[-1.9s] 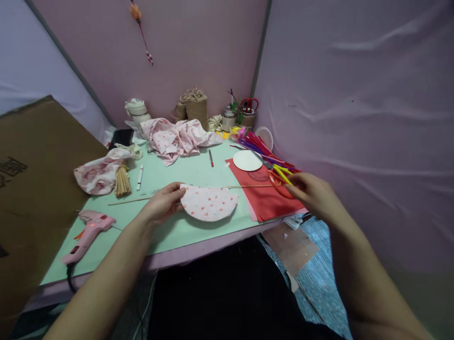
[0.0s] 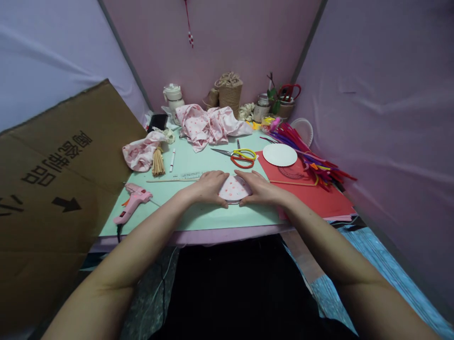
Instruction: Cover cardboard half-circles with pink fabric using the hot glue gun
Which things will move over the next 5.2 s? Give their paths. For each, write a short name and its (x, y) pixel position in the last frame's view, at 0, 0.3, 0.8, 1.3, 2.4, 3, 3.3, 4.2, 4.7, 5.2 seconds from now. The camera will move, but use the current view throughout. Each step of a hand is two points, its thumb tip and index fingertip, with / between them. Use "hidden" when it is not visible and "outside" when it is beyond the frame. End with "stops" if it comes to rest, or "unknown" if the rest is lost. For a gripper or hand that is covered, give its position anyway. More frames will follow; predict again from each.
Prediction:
pink fabric-covered half-circle: (233, 188) (234, 188) (234, 188) (234, 188) (235, 189) (232, 188) (235, 187) (234, 190) (233, 187) (240, 175)
thin wooden skewer: (175, 181) (175, 181) (175, 181) (175, 181) (175, 181) (175, 181) (175, 181) (175, 181) (175, 181) (167, 172)
thin wooden skewer: (291, 182) (291, 182) (291, 182) (291, 182) (291, 182) (291, 182) (291, 182) (291, 182) (290, 179) (307, 175)
left hand: (228, 206)/(230, 177) (229, 204)/(231, 177) (230, 208)/(231, 176) (230, 207)/(232, 177) (235, 200)/(233, 183) (239, 204)/(233, 183) (232, 200)/(233, 184) (228, 198)/(232, 184) (218, 185)/(223, 182) (219, 178)/(228, 178)
right hand: (239, 204)/(233, 170) (242, 205)/(234, 172) (240, 204)/(234, 170) (239, 201)/(234, 172) (239, 197)/(236, 179) (240, 195)/(235, 184) (238, 192)/(238, 181) (242, 199)/(241, 178) (241, 195)/(240, 176) (254, 170)/(250, 168)

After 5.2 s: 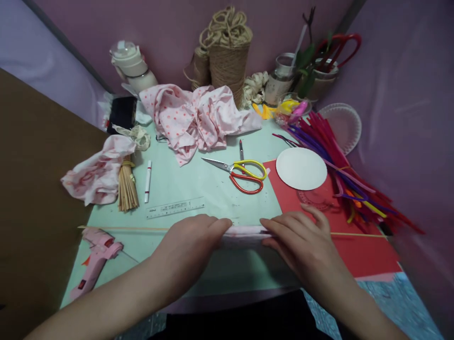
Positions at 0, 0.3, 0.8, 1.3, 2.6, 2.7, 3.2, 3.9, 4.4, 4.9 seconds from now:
pink fabric-covered half-circle: (244, 233) (248, 229) (239, 230) (226, 234) (238, 243) (238, 244) (238, 244) (235, 238) (242, 235) (245, 238)
pink fabric-covered half-circle: (244, 242) (247, 227) (239, 225) (230, 222) hidden hidden hidden hidden hidden hidden
thin wooden skewer: (131, 229) (131, 224) (137, 222) (118, 231) (148, 225) (147, 227) (139, 228) (152, 221) (160, 217) (160, 217)
left hand: (212, 234)/(226, 230) (215, 231)/(233, 217) (222, 232)/(233, 213) (205, 241)/(204, 225) (219, 247)/(230, 230) (219, 249)/(230, 232) (222, 244)/(229, 233) (223, 228)/(229, 218) (238, 267)/(243, 229) (238, 263)/(240, 230)
right hand: (267, 234)/(261, 223) (267, 231)/(261, 218) (257, 234)/(246, 223) (257, 238)/(246, 228) (257, 238)/(245, 229) (257, 241)/(246, 231) (255, 239)/(246, 229) (250, 222)/(245, 209) (249, 216)/(247, 217) (276, 234)/(273, 226)

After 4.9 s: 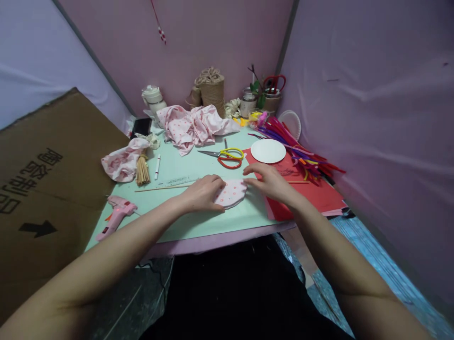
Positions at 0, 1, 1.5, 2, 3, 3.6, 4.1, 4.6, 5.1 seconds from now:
pink hot glue gun: (118, 213) (114, 215) (122, 210) (146, 202) (206, 179) (225, 176) (215, 176) (216, 176) (207, 176)
pink fabric-covered half-circle: (228, 193) (218, 194) (217, 181) (257, 173) (273, 178) stops
left hand: (223, 210)/(224, 189) (128, 216)/(112, 208) (127, 217)/(106, 206) unknown
right hand: (245, 179)/(244, 176) (230, 210)/(231, 197) (227, 199)/(232, 183) (267, 181)/(247, 172) (288, 182)/(263, 177) (286, 185)/(263, 176) stops

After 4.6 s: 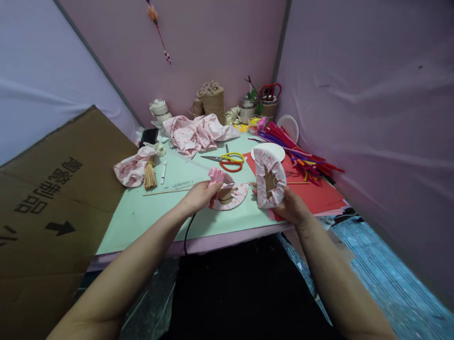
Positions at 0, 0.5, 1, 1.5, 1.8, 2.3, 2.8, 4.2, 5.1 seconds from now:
pink hot glue gun: (217, 178) (209, 179) (208, 180) (202, 182) (196, 183) (190, 185) (188, 189) (200, 193) (215, 185)
left hand: (222, 182)/(215, 198) (216, 183)/(210, 198) (214, 183)/(207, 198) (208, 185)/(199, 200) (202, 186)/(195, 201) (197, 188)/(190, 203) (194, 192)/(190, 206) (205, 200)/(198, 214) (221, 192)/(215, 203)

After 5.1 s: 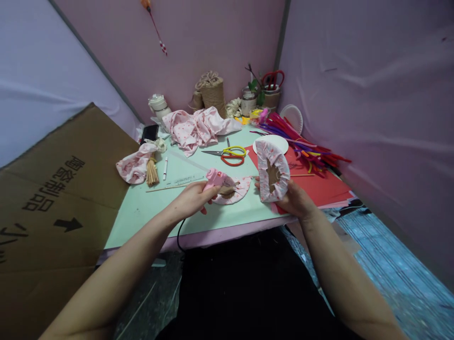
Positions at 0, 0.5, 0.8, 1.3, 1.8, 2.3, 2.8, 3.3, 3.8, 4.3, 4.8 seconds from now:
pink hot glue gun: (216, 179) (220, 177) (216, 176) (205, 180) (203, 183) (188, 171) (142, 209) (136, 217) stops
pink fabric-covered half-circle: (272, 172) (273, 173) (273, 172) (272, 172) (272, 173) (272, 172) (263, 171) (221, 182) (218, 184) stops
left hand: (222, 186)/(217, 198) (224, 182)/(215, 194) (222, 181)/(214, 193) (213, 185)/(205, 198) (210, 189)/(202, 198) (194, 177)/(192, 186) (147, 215)/(140, 217) (158, 207)/(145, 191) (198, 196)/(196, 175) (200, 201)/(198, 178) (206, 200)/(203, 174)
right hand: (285, 178)/(264, 173) (285, 179)/(264, 172) (286, 179)/(264, 173) (285, 178)/(264, 173) (286, 178)/(263, 172) (286, 178)/(263, 172) (271, 193)/(258, 168) (232, 197)/(225, 166) (228, 199)/(220, 170) (230, 201)/(223, 173) (232, 202)/(223, 171)

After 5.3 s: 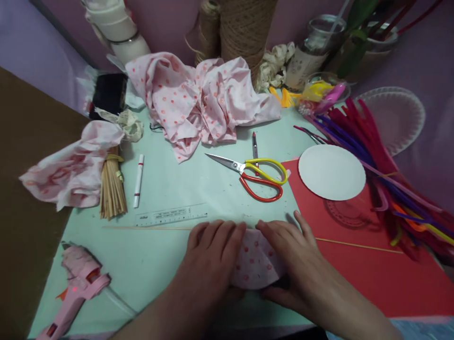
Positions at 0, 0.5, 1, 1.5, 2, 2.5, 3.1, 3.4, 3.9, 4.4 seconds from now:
pink fabric-covered half-circle: (249, 257) (249, 256) (252, 254) (247, 254) (248, 254) (248, 256) (251, 269) (240, 259) (235, 260) (236, 261)
thin wooden skewer: (150, 228) (150, 228) (150, 228) (150, 228) (149, 227) (149, 230) (149, 235) (143, 235) stops
thin wooden skewer: (355, 246) (355, 246) (355, 246) (372, 245) (352, 236) stops
left hand: (243, 274)/(247, 229) (238, 262)/(243, 231) (247, 272)/(249, 231) (217, 265)/(202, 219) (206, 250)/(198, 226) (204, 249)/(195, 226) (190, 252)/(195, 229) (192, 245)/(201, 228) (195, 242)/(203, 237) (192, 241)/(203, 233)
right hand: (266, 277)/(253, 228) (265, 270)/(253, 235) (294, 275)/(294, 222) (305, 248)/(298, 227) (298, 234)/(289, 229) (298, 235)/(291, 233) (300, 274)/(295, 241) (223, 299)/(213, 249) (225, 288)/(212, 249) (225, 291)/(210, 252)

